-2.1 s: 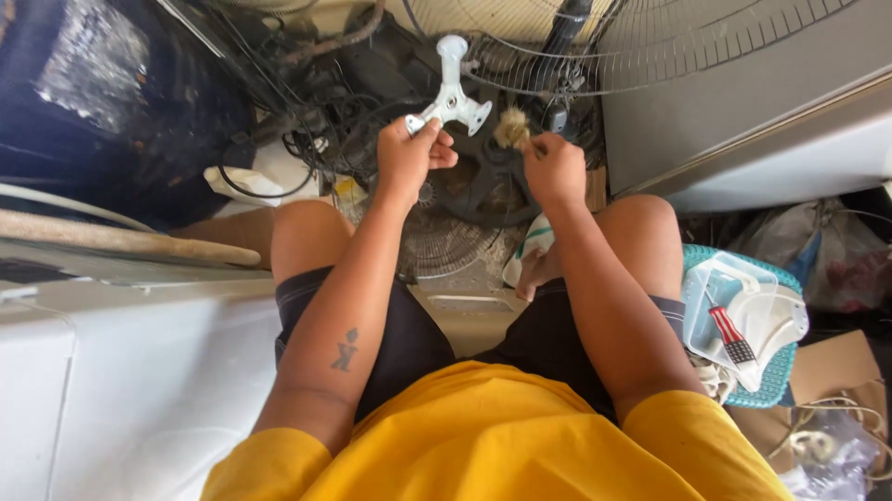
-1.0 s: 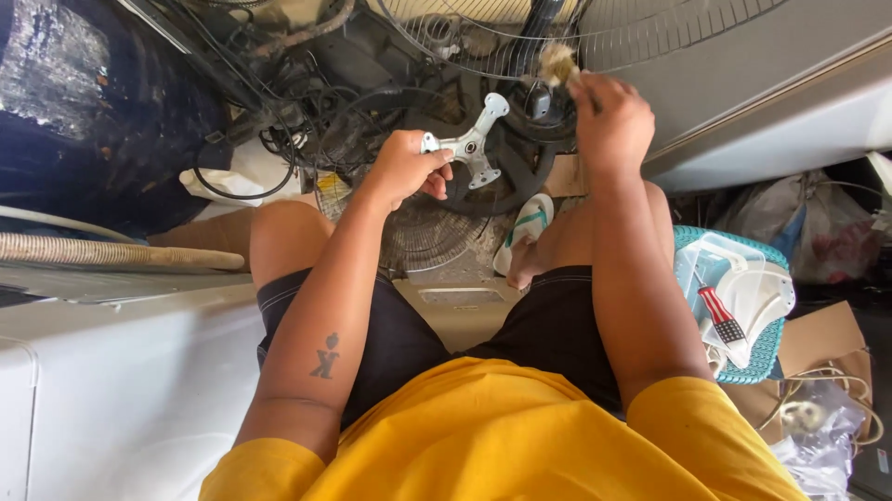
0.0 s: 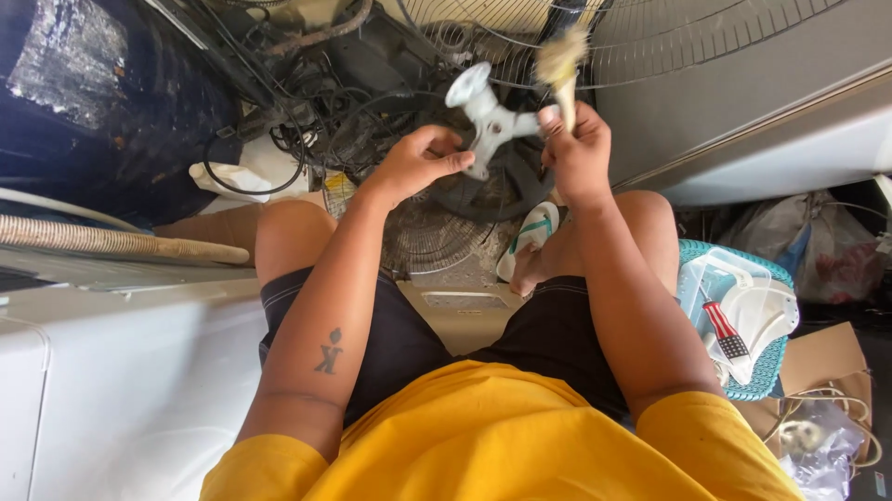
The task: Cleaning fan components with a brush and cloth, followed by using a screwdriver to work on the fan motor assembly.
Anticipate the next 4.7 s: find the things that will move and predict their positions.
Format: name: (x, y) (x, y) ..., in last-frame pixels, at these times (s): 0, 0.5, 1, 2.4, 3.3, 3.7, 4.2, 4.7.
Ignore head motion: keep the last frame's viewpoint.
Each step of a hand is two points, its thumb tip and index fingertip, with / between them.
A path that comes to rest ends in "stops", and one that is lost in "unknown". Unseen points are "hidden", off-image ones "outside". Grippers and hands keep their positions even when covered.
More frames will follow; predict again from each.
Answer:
white three-armed metal fan hub: (495, 127) (471, 113) (449, 111) (452, 118) (451, 101) (459, 92) (453, 98) (455, 101)
small wooden-handled paintbrush: (564, 86) (526, 97) (492, 116) (465, 133) (462, 128) (472, 120) (456, 138) (455, 144)
left hand: (474, 154)/(460, 143) (461, 134)/(464, 141) (452, 133)/(449, 142) (437, 146)/(439, 145) (443, 137)/(444, 136) (452, 135)/(450, 133) (440, 142)/(444, 128) (441, 148)/(445, 128)
right hand: (547, 109)/(553, 129) (537, 118)/(540, 127) (499, 132)/(503, 118) (499, 153)/(473, 131) (479, 151)/(478, 125) (489, 137)/(488, 119) (474, 153)/(467, 136) (475, 161)/(468, 144)

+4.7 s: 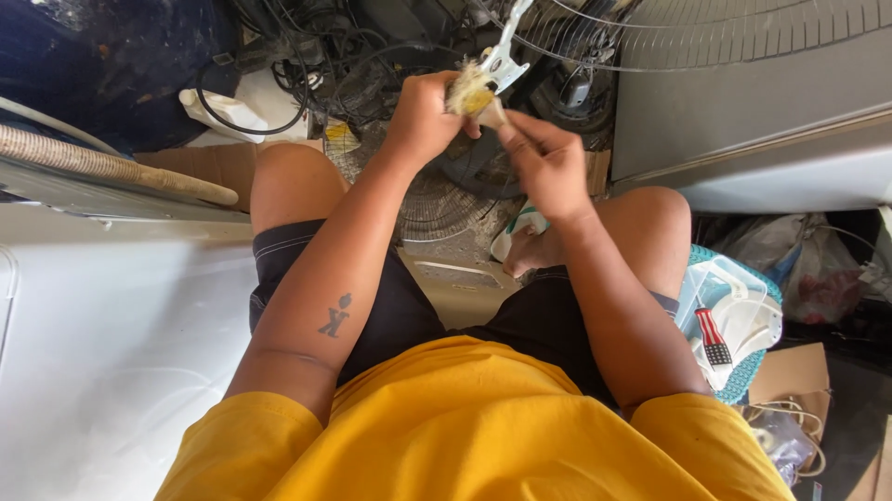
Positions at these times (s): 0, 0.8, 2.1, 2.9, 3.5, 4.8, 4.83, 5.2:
white three-armed metal fan hub: (496, 64) (497, 62) (487, 67) (488, 59) (483, 56) (462, 34) (463, 36) (488, 50)
small wooden-handled paintbrush: (489, 111) (496, 101) (510, 89) (520, 83) (503, 90) (532, 93) (536, 90) (524, 75)
left hand: (472, 113)/(480, 93) (472, 108)/(479, 91) (474, 95)/(471, 126) (476, 93)/(472, 116) (471, 87)/(471, 109) (432, 49)/(456, 69) (434, 48)/(457, 69) (465, 59)/(478, 85)
right hand: (507, 133)/(502, 114) (511, 129)/(513, 104) (520, 117)/(525, 103) (533, 103)/(536, 93) (514, 125)/(513, 110) (572, 89)/(536, 105) (571, 92)/(543, 98) (536, 103)/(543, 75)

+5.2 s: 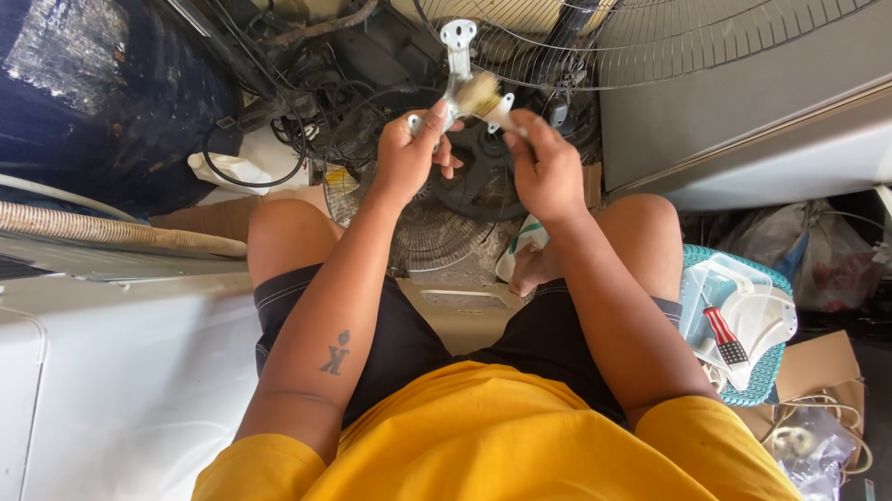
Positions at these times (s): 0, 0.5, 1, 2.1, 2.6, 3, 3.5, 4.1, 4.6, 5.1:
white three-armed metal fan hub: (461, 95) (472, 120) (482, 144) (474, 130) (472, 138) (476, 144) (481, 143) (465, 116) (470, 108) (474, 119)
small wooden-handled paintbrush: (498, 114) (563, 88) (540, 112) (505, 143) (528, 117) (522, 130) (561, 94) (577, 103) (824, 254) (741, 319)
left hand: (441, 106)/(457, 126) (453, 121)/(453, 154) (462, 140)/(460, 166) (455, 131)/(453, 157) (454, 141)/(451, 164) (458, 147)/(454, 169) (464, 145)/(456, 172) (446, 120)/(454, 144) (454, 112)/(454, 132) (461, 119)/(456, 141)
right hand: (512, 137)/(515, 112) (581, 102)/(570, 105) (560, 130)/(545, 131) (514, 150)/(519, 138) (536, 129)/(541, 127) (532, 135)/(537, 134) (567, 105)/(571, 110) (597, 108)/(587, 130) (832, 277)/(828, 279) (758, 332)/(756, 337)

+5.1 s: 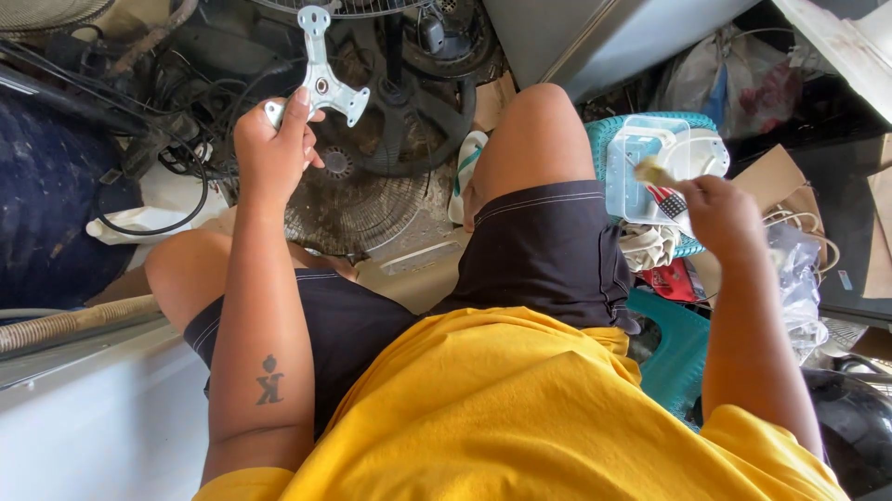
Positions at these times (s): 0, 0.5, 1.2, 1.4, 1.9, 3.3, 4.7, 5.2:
white three-armed metal fan hub: (321, 86) (330, 93) (334, 97) (333, 94) (339, 82) (352, 105) (306, 102) (280, 96)
small wooden-handled paintbrush: (669, 182) (644, 204) (644, 204) (644, 204) (644, 204) (644, 204) hidden hidden
off-white cleaning cloth: (648, 246) (648, 246) (652, 247) (688, 274) (546, 53) (331, 60) (323, 80) (316, 83)
left hand: (304, 92)/(316, 117) (313, 99)/(327, 121) (313, 104)/(327, 125) (317, 101)/(326, 125) (317, 91)/(338, 117) (345, 108)/(353, 141) (282, 101)/(311, 129) (266, 98)/(299, 127)
right hand: (690, 188)/(691, 194) (726, 211)/(726, 207) (646, 250)/(670, 240) (681, 273)/(697, 245) (582, 69)/(585, 28) (314, 76)/(342, 92) (367, 97)/(342, 85) (370, 112)/(340, 92)

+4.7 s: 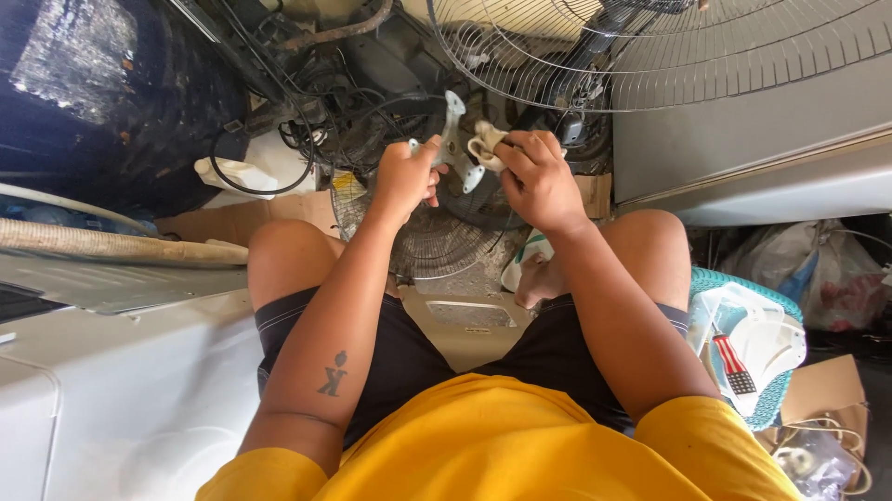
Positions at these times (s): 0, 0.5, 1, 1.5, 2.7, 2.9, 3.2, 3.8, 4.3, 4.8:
white three-armed metal fan hub: (452, 146) (434, 133) (444, 147) (470, 201) (477, 165) (480, 169) (476, 168) (491, 177) (502, 191) (502, 185)
off-white cleaning cloth: (489, 145) (484, 146) (518, 187) (511, 186) (482, 158) (503, 148) (495, 153) (522, 156) (525, 148) (524, 124)
left hand: (434, 138)/(444, 169) (423, 131)/(435, 164) (429, 139)/(434, 169) (455, 189)/(446, 212) (470, 178)/(476, 177) (473, 181)/(475, 171) (475, 178)/(474, 167) (481, 182)/(481, 174) (494, 195)/(492, 181) (491, 188)/(492, 176)
right hand: (507, 164)/(493, 148) (505, 179)/(489, 153) (535, 182)/(526, 170) (511, 198)/(511, 150) (486, 176)/(495, 135) (522, 153)/(517, 130) (509, 163)/(509, 140) (520, 165)/(530, 152) (525, 166)/(542, 124) (520, 137)/(515, 127)

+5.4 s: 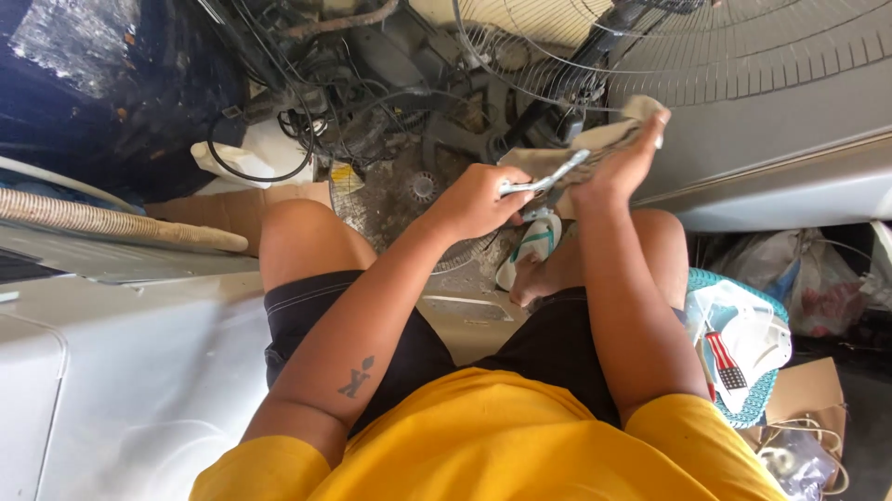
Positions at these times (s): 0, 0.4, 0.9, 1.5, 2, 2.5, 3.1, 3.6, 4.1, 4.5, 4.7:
white three-armed metal fan hub: (544, 184) (511, 200) (515, 170) (546, 79) (499, 107) (472, 96) (503, 129) (478, 137) (461, 98) (470, 94) (502, 122)
off-white cleaning cloth: (602, 143) (545, 153) (634, 122) (565, 138) (566, 129) (512, 143) (517, 118) (476, 166) (574, 140) stops
left hand: (525, 200)/(532, 192) (509, 200)/(499, 205) (490, 189)/(497, 162) (481, 125)/(432, 94) (456, 119)/(469, 132) (436, 109)/(446, 131) (493, 155)/(490, 187) (458, 140)/(460, 174) (413, 104)/(430, 124) (422, 100)/(442, 122) (448, 113)/(465, 127)
right hand: (662, 119)/(637, 106) (612, 104)/(556, 117) (682, 85)/(649, 93) (578, 103)/(578, 106) (563, 117)/(565, 106) (462, 166)/(462, 159) (509, 116)/(517, 122) (466, 147)/(488, 132) (631, 100)/(617, 112) (585, 108)/(581, 109) (580, 117)/(581, 112)

